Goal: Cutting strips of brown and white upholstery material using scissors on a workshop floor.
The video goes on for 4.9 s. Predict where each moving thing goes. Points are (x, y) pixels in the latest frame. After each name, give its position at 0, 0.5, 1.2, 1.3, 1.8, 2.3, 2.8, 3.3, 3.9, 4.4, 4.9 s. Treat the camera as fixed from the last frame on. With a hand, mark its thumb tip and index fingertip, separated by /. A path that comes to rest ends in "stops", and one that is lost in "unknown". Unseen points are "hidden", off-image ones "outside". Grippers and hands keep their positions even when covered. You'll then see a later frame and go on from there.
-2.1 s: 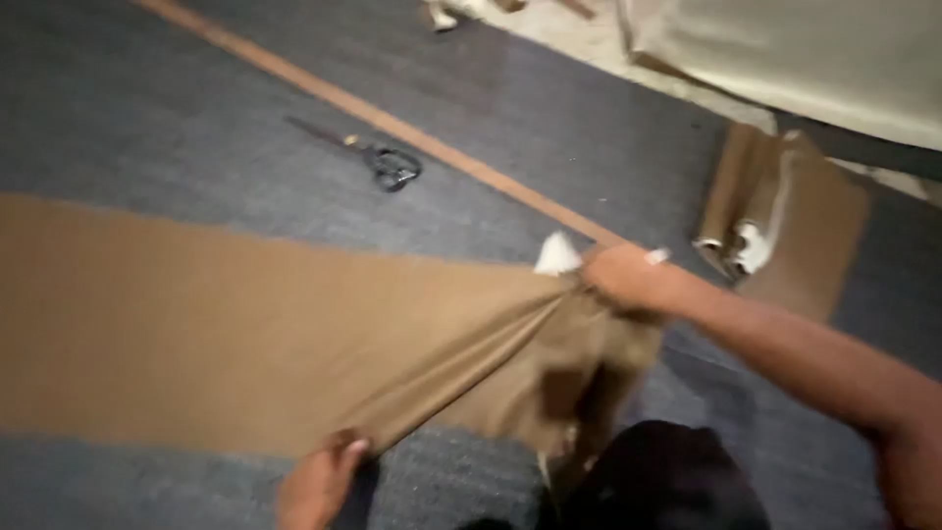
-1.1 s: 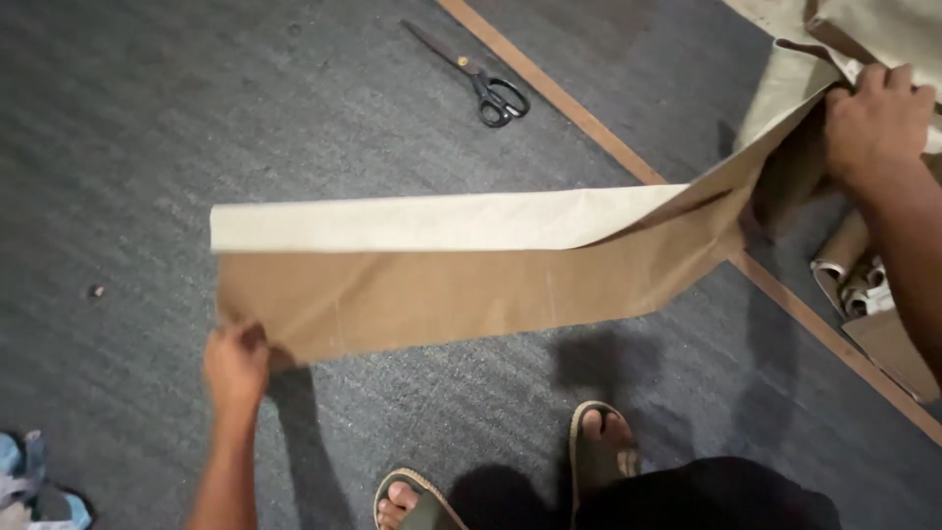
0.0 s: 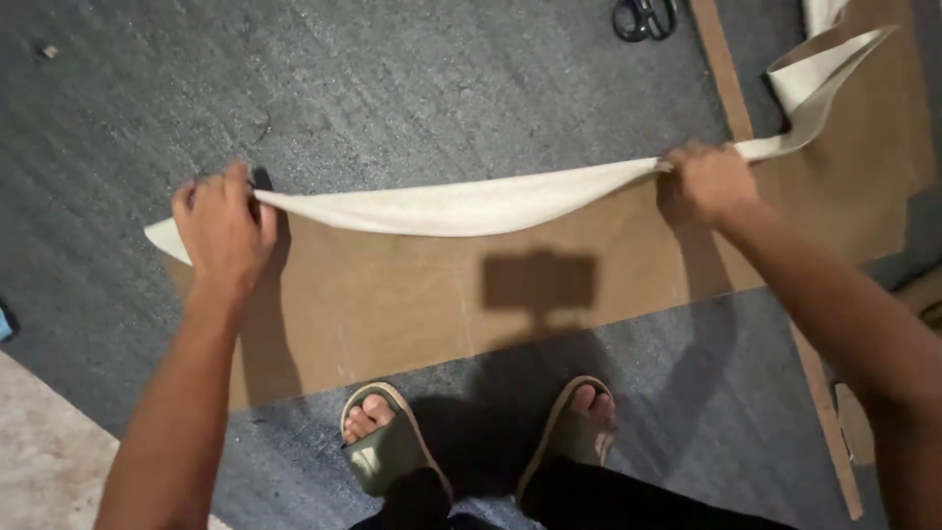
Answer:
long brown upholstery strip: (545, 258) (520, 243) (506, 198) (504, 199) (521, 224) (511, 265) (446, 312) (445, 309) (442, 295) (445, 288) (455, 271)
black-handled tailor's scissors: (643, 18) (643, 18) (602, 6) (594, 4) (681, 190) (607, 270) outside (358, 493) (354, 483) (333, 437) (305, 388)
left hand: (261, 205)/(240, 173) (400, 267)/(393, 229) (528, 255)/(522, 207) (534, 252)/(529, 202) (563, 254)/(560, 204) (394, 415)/(392, 378) (352, 468)/(363, 461) (350, 422)/(352, 440) (323, 424)/(331, 447) (321, 431)/(330, 461) (324, 428)/(333, 459)
right hand: (675, 177)/(672, 157) (688, 133)/(692, 111) unknown

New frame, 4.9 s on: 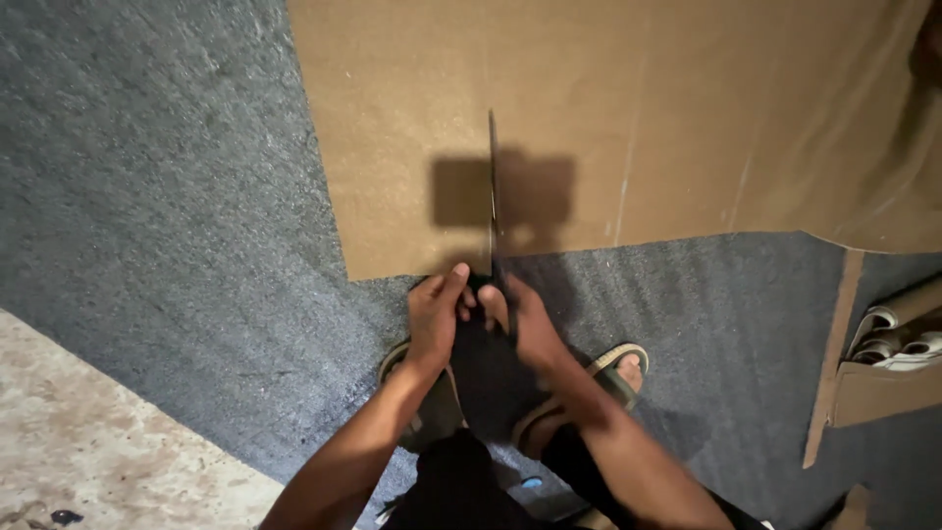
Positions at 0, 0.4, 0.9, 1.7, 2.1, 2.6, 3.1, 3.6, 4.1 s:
long brown upholstery strip: (618, 118) (628, 103) (648, 106) (680, 108) (751, 97) (751, 97) (751, 97) (788, 113) (748, 119)
black-handled tailor's scissors: (496, 228) (496, 200) (496, 153) (497, 69) (554, 153) (651, 179) (659, 178) (654, 195) (542, 316)
rectangular brown upholstery piece: hidden hidden hidden hidden (401, 114) (358, 180) (250, 53) (256, 27) (256, 27)
left hand: (463, 270)/(468, 300) (461, 267)/(467, 296) (461, 266)/(468, 295) (465, 266)/(472, 296) (454, 268)/(469, 289) (311, 333)/(292, 332) outside (569, 288)/(593, 272) (475, 225)/(489, 208)
right hand: (484, 294)/(481, 303) (483, 261)/(483, 281) (483, 200)/(485, 228) (478, 121)/(482, 158) (542, 212)/(553, 231) (627, 234)/(652, 242) (635, 230)/(662, 239) (632, 245)/(649, 251) (526, 360)/(520, 374)

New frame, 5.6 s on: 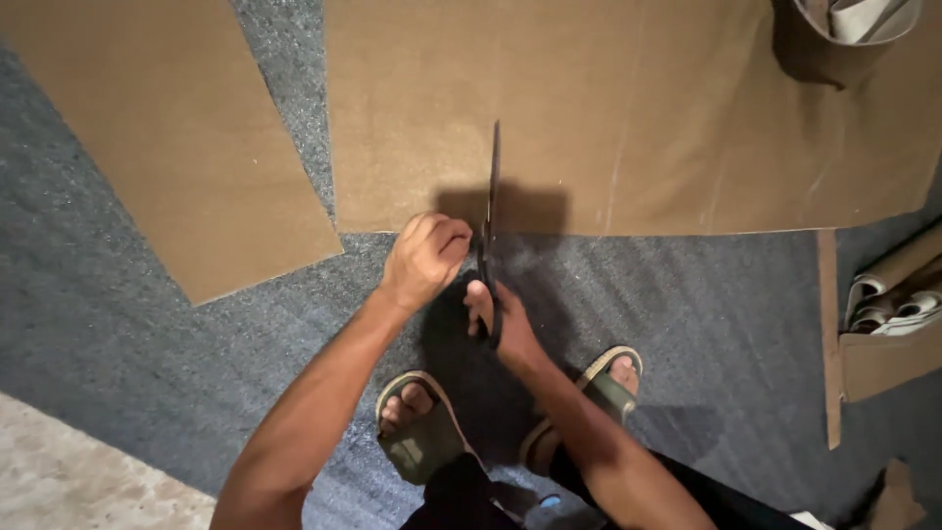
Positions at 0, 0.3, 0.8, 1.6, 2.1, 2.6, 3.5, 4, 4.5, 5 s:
long brown upholstery strip: (626, 115) (629, 105) (631, 96) (645, 86) (592, 90) stops
black-handled tailor's scissors: (490, 238) (489, 216) (499, 161) (499, 76) (512, 57) (559, 150) (541, 184) (538, 162) stops
rectangular brown upholstery piece: (174, 135) (174, 135) (174, 135) (174, 135) (174, 135) (174, 135) (174, 135) (174, 135) (174, 135) (340, 369)
rectangular white-backed upholstery piece: hidden hidden hidden hidden (406, 68) (282, 40) (143, 162) (262, 239) (262, 239) (274, 218)
left hand: (461, 250)/(463, 243) (459, 252)/(458, 246) (459, 251)/(459, 245) (459, 244)/(459, 242) (463, 241)/(465, 224) (211, 137)/(209, 119) (255, 295)/(255, 290) (372, 265)/(325, 227) (245, 297)/(189, 284) (136, 174)/(79, 125)
right hand: (473, 290)/(470, 301) (473, 269)/(472, 283) (483, 205)/(479, 230) (477, 111)/(475, 150) (491, 85)/(497, 124) (535, 208)/(556, 225) (526, 229)/(553, 208) (367, 343)/(346, 304) (366, 336)/(343, 290) (380, 310)/(373, 263)

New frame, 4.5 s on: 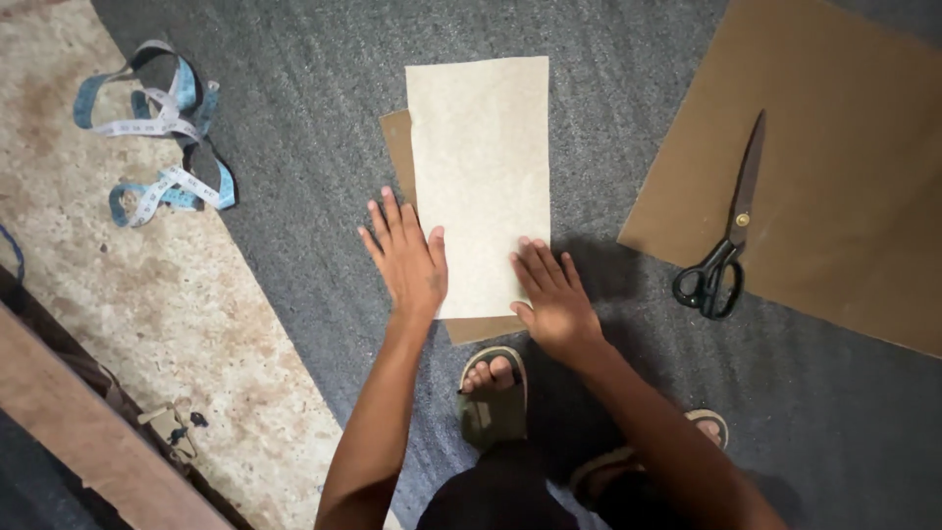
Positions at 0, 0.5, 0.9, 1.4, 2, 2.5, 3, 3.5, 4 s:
rectangular brown upholstery piece: (399, 152) (483, 319) (461, 173) (438, 178) (494, 151) (491, 314) stops
rectangular white-backed upholstery piece: (481, 188) (487, 178) (475, 244) (480, 229) (493, 236) (494, 179) (489, 179) (509, 181) (480, 202)
left hand: (442, 228)/(408, 202) (418, 107)/(404, 61) (438, 212)/(443, 203) (498, 183)/(481, 144) (464, 183)/(471, 152) (440, 97)/(425, 59) (462, 112)/(412, 77) (468, 96)/(434, 32) (398, 147)/(389, 110)
right hand: (515, 302)/(517, 254) (538, 285)/(556, 240) (515, 237)/(531, 185) (482, 239)/(485, 187) (555, 171)/(554, 117) (523, 109)/(545, 101) (531, 258)/(555, 249) (540, 271)/(558, 246) (543, 276)/(550, 270)

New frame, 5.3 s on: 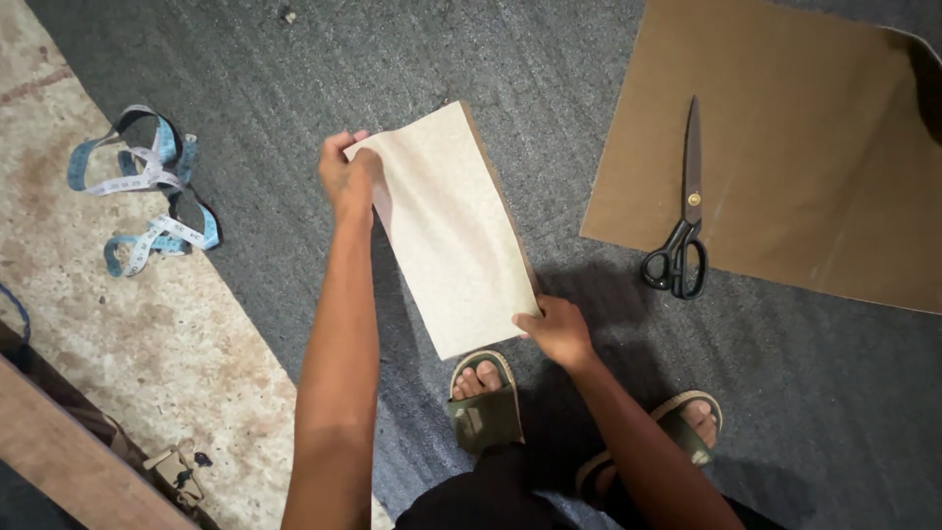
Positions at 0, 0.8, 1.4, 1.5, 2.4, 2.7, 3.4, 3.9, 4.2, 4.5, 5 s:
black-handled tailor's scissors: (690, 205) (690, 205) (690, 205) (690, 205) (690, 205) (690, 205) (690, 205) (672, 205) (685, 219) (611, 287) (595, 302)
rectangular brown upholstery piece: (493, 180) (516, 208) (513, 224) (513, 225) hidden hidden hidden hidden hidden hidden hidden
rectangular white-backed upholstery piece: (446, 228) (471, 266) (469, 286) (466, 286) (479, 283) (481, 284) (494, 288) (489, 281) stops
left hand: (369, 148)/(353, 135) (420, 184)/(414, 158) (449, 212)/(450, 192) (449, 210)/(449, 194) (461, 193)/(454, 181) (460, 192)/(457, 184) (517, 231)/(514, 206) (525, 245)/(515, 212) (521, 236)/(512, 215) stops
right hand: (516, 317)/(524, 317) (524, 342)/(527, 313) (504, 287)/(521, 276) (502, 283)/(519, 280) (519, 276)/(535, 285) (521, 276)/(540, 284) (530, 272)/(547, 280) (620, 271)/(643, 257) (636, 270)/(663, 271) (605, 326)/(611, 334) (588, 328)/(601, 341)

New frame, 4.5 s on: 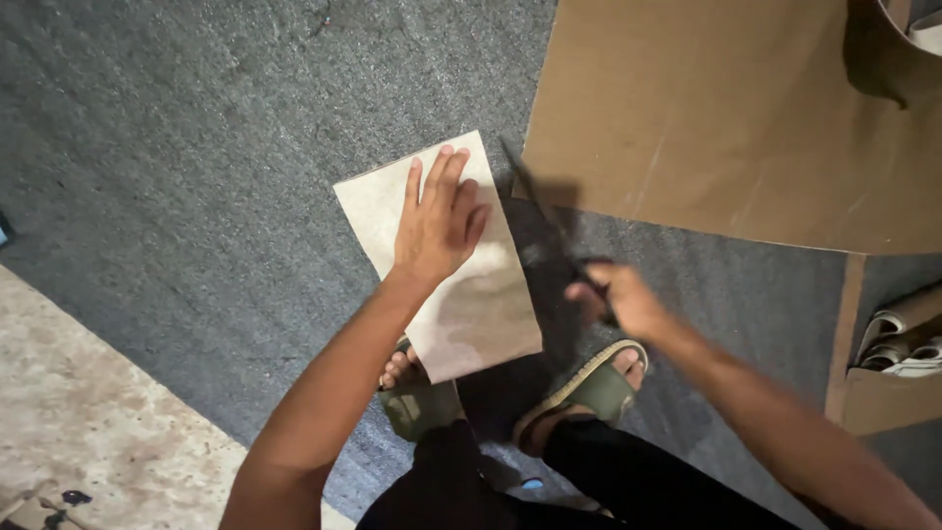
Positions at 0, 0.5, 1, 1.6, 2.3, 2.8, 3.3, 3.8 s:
black-handled tailor's scissors: (562, 238) (545, 253) (540, 248) (553, 233) (573, 218) (574, 209) (588, 185) (596, 162)
right hand: (573, 289)/(579, 296) (551, 290)/(565, 301) (546, 287)/(546, 297) (556, 287)/(579, 297) (583, 266)/(609, 270) (584, 255)/(592, 253) (609, 227)/(621, 214) (616, 199)/(623, 186)

